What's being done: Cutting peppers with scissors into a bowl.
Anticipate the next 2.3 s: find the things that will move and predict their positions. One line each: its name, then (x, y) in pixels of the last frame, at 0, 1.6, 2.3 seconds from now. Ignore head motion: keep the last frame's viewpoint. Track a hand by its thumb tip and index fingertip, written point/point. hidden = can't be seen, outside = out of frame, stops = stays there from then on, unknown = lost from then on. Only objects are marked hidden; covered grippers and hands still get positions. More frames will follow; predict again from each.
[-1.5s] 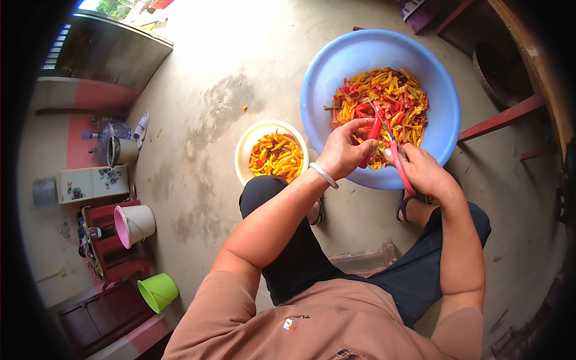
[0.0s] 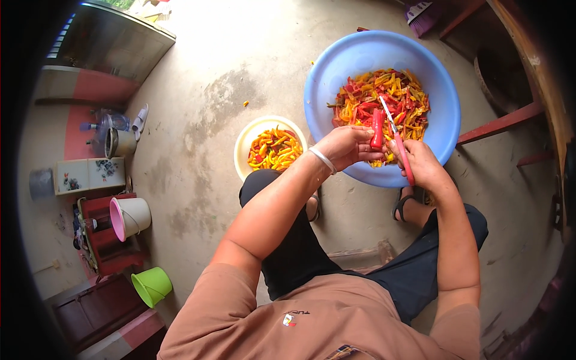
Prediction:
red-handled scissors: (398, 140) (394, 148) (390, 151)
red chili pepper: (377, 129) (375, 121) (364, 111)
left hand: (375, 132)/(382, 135) (378, 132)/(380, 124) (367, 118)/(369, 110)
right hand: (391, 143)/(400, 160) (388, 154)/(401, 164) (385, 161)/(404, 162)

